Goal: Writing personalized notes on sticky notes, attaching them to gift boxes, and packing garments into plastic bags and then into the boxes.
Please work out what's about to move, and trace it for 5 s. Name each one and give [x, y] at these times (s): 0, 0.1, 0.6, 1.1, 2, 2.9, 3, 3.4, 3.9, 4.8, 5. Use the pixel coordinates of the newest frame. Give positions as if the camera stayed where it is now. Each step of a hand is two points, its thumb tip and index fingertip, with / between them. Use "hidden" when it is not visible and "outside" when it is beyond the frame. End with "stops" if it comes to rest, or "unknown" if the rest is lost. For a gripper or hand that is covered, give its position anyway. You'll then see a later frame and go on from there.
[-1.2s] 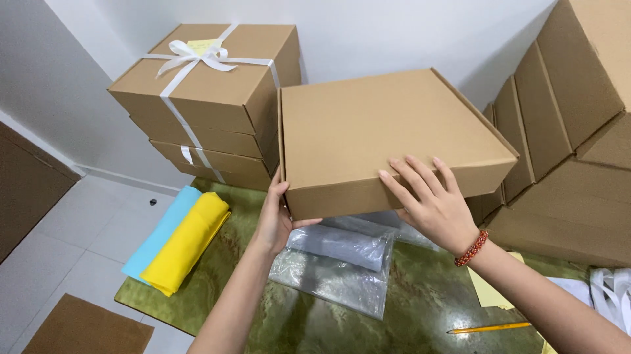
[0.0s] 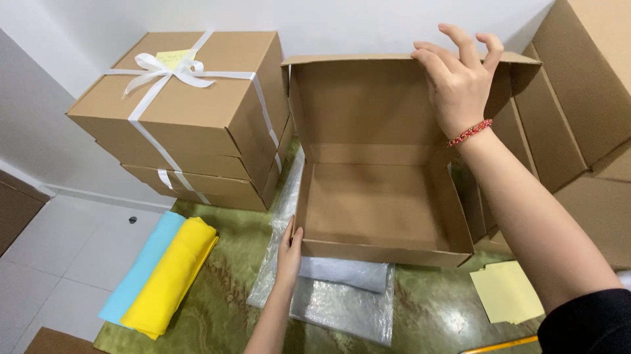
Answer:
brown cardboard mailer box: [380, 172] [379, 167] [377, 163] [376, 169] [383, 201] [386, 201] [386, 201] [386, 201] [386, 201] [386, 201] [383, 182]
clear plastic bag with rolled gray garment: [340, 290] [340, 290] [340, 290] [330, 286] [302, 345] outside outside outside [374, 237] [380, 241] [378, 241]
left hand: [299, 229]/[293, 216] [299, 229]/[292, 217] [273, 249]/[259, 248] [263, 259]/[264, 266] [224, 338]/[229, 340] outside outside outside [308, 232]/[294, 217] [337, 214]/[320, 214] [328, 217]/[324, 208]
right hand: [431, 45]/[416, 55] [431, 54]/[406, 58] [407, 118]/[409, 82] [421, 257]/[429, 239] [418, 284]/[418, 279] [338, 344]/[350, 337] [333, 336]/[341, 336] [313, 342]/[316, 318] [443, 220]/[446, 204] [456, 168]/[461, 153] [446, 159]/[463, 143]

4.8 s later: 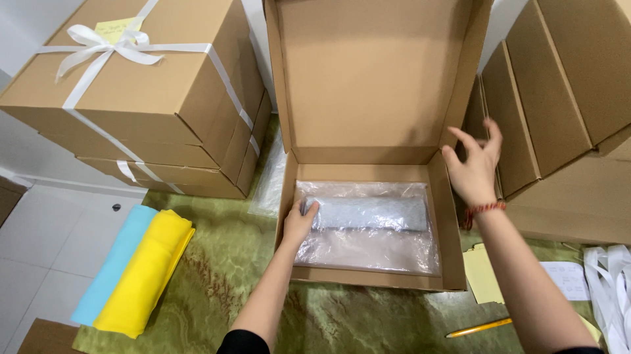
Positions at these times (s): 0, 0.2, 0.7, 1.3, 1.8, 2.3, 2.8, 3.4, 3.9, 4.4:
brown cardboard mailer box: [367, 167] [365, 168] [367, 204] outside [367, 287] [362, 251] [351, 339] outside outside [337, 329]
left hand: [319, 202]/[303, 200] [309, 206]/[304, 196] [261, 233]/[270, 226] [238, 260]/[248, 249] [252, 268]/[262, 258] [268, 272]/[265, 249] [165, 266]/[214, 228] [151, 287]/[169, 244] [136, 291]/[189, 235] [185, 278]/[191, 233]
right hand: [446, 148]/[452, 130] [435, 138]/[454, 119] [471, 141]/[494, 132] [533, 247]/[520, 224] [452, 321]/[453, 300] [439, 315]/[440, 296] [492, 265]/[492, 242] [535, 250]/[490, 219] [571, 275]/[482, 212] [478, 275]/[492, 218]

